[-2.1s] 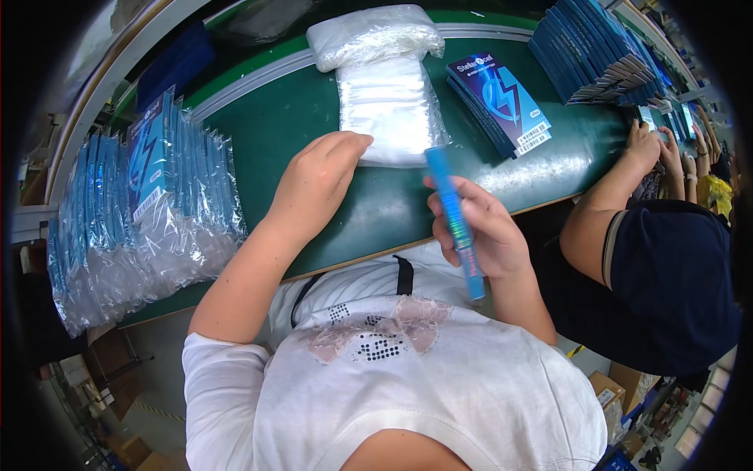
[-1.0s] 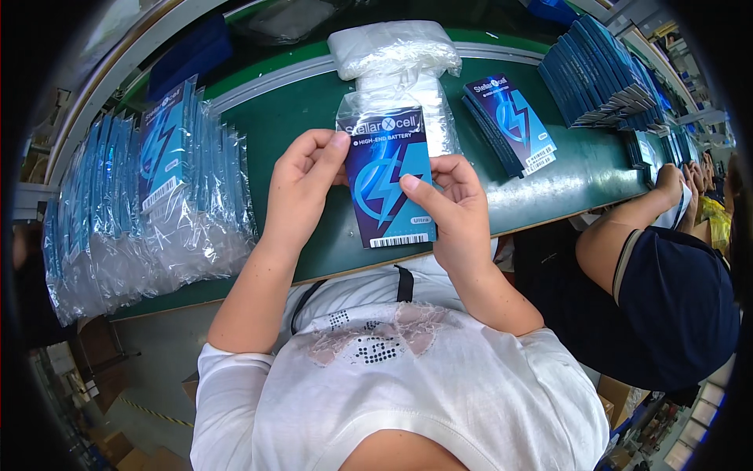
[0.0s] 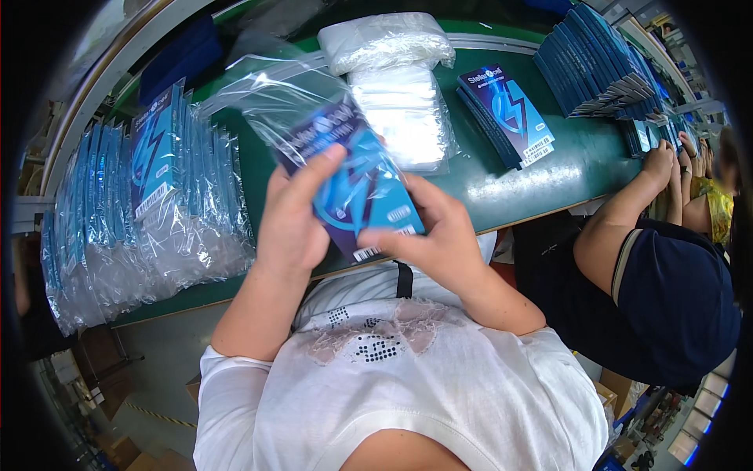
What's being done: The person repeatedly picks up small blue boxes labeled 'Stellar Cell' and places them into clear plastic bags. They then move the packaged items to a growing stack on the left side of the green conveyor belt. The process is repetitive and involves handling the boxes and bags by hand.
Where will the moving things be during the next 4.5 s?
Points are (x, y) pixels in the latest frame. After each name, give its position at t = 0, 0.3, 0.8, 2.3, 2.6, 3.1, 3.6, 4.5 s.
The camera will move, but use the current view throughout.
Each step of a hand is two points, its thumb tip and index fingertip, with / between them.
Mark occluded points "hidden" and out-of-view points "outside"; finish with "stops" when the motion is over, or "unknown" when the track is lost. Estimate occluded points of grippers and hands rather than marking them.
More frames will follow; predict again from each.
blue Stellar Cell box: (351, 179) (425, 98) (326, 197) (141, 188) stops
blue Stellar Cell box: (508, 111) (508, 111) (508, 111) (508, 111) (508, 111) (508, 111) (527, 145) (415, 208)
clear plastic bag: (318, 135) (436, 129) (319, 215) (147, 211) stops
left hand: (334, 148)/(352, 128) (436, 257)/(451, 216) (301, 215)/(296, 120) (125, 242)/(205, 217) (127, 267)/(205, 233) (349, 228)/(360, 211) (376, 164)/(386, 147) (353, 153)/(353, 144)
right hand: (369, 233)/(376, 181) (492, 197)/(501, 155) (383, 326)/(349, 262) (147, 100)/(166, 129) (180, 82)/(190, 130) (444, 59)/(466, 29) (549, 118)/(519, 92) (429, 176)/(422, 159)

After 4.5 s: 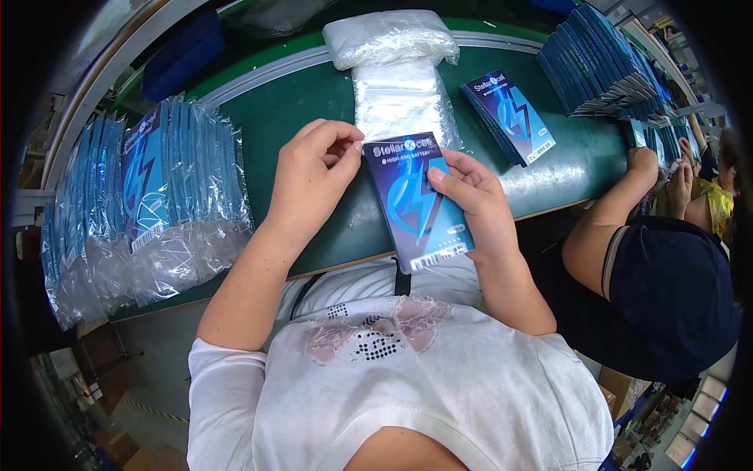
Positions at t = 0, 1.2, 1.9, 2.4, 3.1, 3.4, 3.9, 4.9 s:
blue Stellar Cell box: (419, 203) (420, 188) (151, 154) (136, 161) stops
blue Stellar Cell box: (511, 115) (511, 115) (511, 115) (504, 108) (440, 253) (432, 234) (420, 200) (372, 255)
clear plastic bag: (400, 112) (421, 192) (151, 172) (140, 185) stops
clear plastic bag: hidden hidden (404, 127) (404, 127) (409, 127) (404, 125) (411, 139) (361, 266)
left hand: (358, 147)/(358, 138) (383, 155)/(437, 172) (164, 170)/(143, 144) (370, 218)/(390, 190) (397, 170)/(395, 163) (373, 168)/(374, 162) (382, 195)/(392, 186) (392, 169)/(428, 177)
right hand: (433, 171)/(426, 154) (443, 203)/(425, 194) (439, 193)/(422, 164) (500, 125)/(531, 88) (466, 234)/(437, 191) (450, 211)/(430, 177) (442, 193)/(443, 177) (380, 233)/(355, 216)

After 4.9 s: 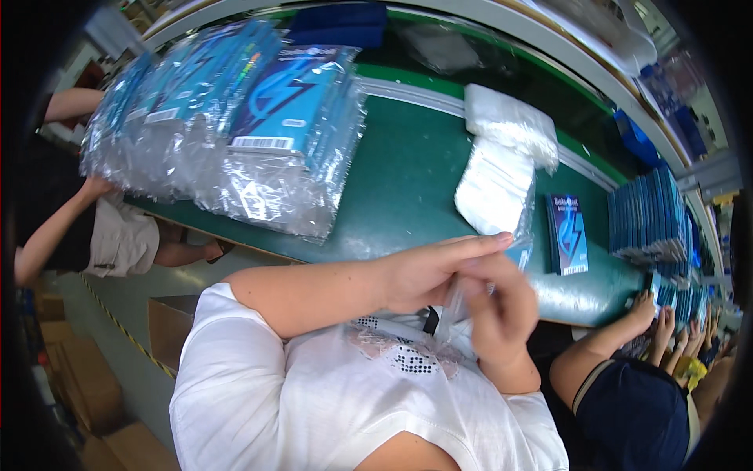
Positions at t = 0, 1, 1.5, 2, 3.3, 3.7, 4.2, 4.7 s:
blue Stellar Cell box: (568, 233) (563, 221) (582, 283) (480, 273) (519, 282) (447, 140) hidden hidden
clear plastic bag: hidden (508, 202) (508, 202) (506, 192) (514, 285) (441, 169) hidden hidden
left hand: (498, 245)/(512, 261) (458, 268)/(483, 246) (469, 215)/(484, 208) (464, 211)/(478, 202) (504, 249)/(515, 266) (398, 188)/(397, 76) (309, 122)/(297, 64) (463, 216)/(478, 213)
right hand: (463, 286)/(462, 266) (543, 236)/(582, 214) (606, 278)/(598, 247) (503, 265)/(490, 224) (538, 287)/(543, 270) (482, 305)/(508, 268) (568, 258)/(566, 249) (551, 259)/(577, 253)

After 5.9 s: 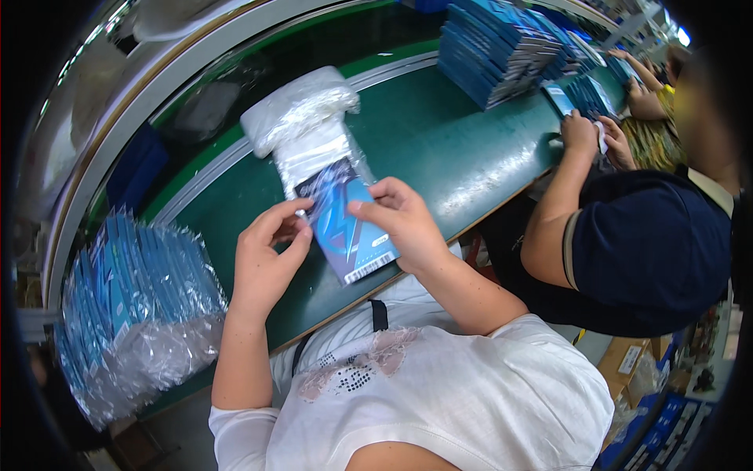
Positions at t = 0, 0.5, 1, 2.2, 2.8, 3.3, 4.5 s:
blue Stellar Cell box: (347, 221) (295, 220) (319, 257) (101, 308) (101, 308) (101, 308) hidden
clear plastic bag: (327, 183) (282, 198) (334, 257) (119, 324) (119, 324) (119, 324) hidden
left hand: (306, 229)/(306, 206) (283, 217)/(294, 194) (331, 232)/(359, 216) (135, 424)/(132, 413) (134, 339)/(135, 334) (131, 351)/(128, 339) (126, 360)/(126, 339)
right hand: (355, 204)/(362, 197) (340, 248)/(336, 186) (339, 309)/(302, 298) (337, 202)/(329, 200) (265, 242)/(256, 220) (265, 236)/(258, 217) (219, 226)/(217, 233)

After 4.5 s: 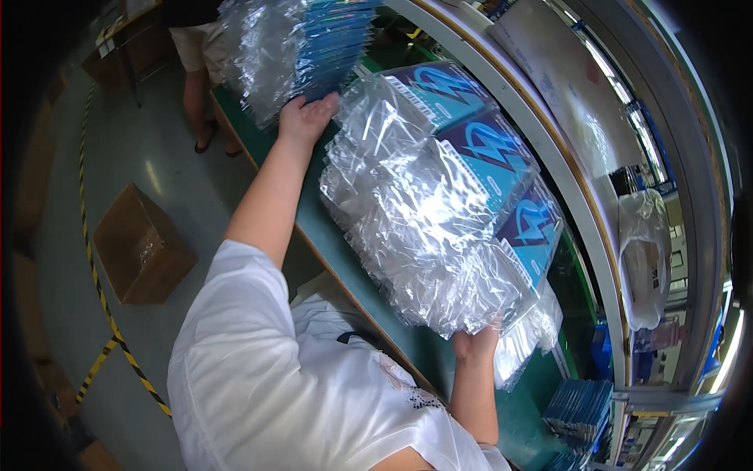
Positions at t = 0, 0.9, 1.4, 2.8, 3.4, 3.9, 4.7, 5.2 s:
stacks of bagged blue boxes: (441, 194) (434, 179) (413, 162) (383, 113) stops
stacks of unbagged blue boxes: (579, 414) (579, 414) (579, 414) (579, 414) (577, 406) (566, 410) (563, 408) (557, 402)
left hand: (299, 93)/(321, 95) (329, 117)/(342, 121) (311, 100)/(320, 103) (567, 388)/(551, 377) (589, 391)/(568, 392) (582, 375)/(557, 382) (598, 367)/(583, 378) (578, 363)/(549, 360)
right hand: (498, 293)/(478, 277) (495, 254)/(466, 232) (490, 225)/(460, 204) (567, 447)/(567, 431) (568, 436)/(567, 423) (552, 447)/(553, 433) (596, 430)/(578, 418) (574, 438)/(562, 426)

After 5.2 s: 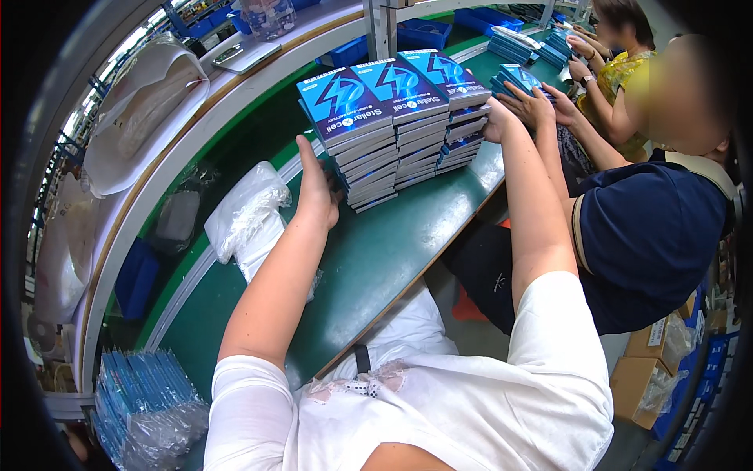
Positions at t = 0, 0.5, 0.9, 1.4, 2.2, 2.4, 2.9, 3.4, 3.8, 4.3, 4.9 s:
stacks of unbagged blue boxes: (394, 127) (381, 130) (384, 141) (369, 148) (347, 165) (349, 159) (367, 151) (359, 150) (355, 164) (388, 158) (388, 158)
left hand: (299, 137)/(328, 157) (310, 116)/(333, 127) (319, 102)/(334, 115) (306, 250)/(322, 254) (435, 245)/(444, 227) (428, 236)/(441, 224) (387, 255)/(409, 248) (322, 226)/(336, 227) (309, 229)/(325, 237) (272, 296)/(275, 280) (272, 303)/(271, 291)
right hand: (468, 78)/(449, 99) (481, 113)/(436, 126) (460, 169)/(433, 182) (459, 121)/(447, 113) (351, 83)/(326, 106) (351, 86)/(329, 108) (410, 101)/(394, 115) (454, 132)/(432, 138) (451, 147)/(446, 142) (430, 235)/(436, 215) (365, 301)/(353, 294)

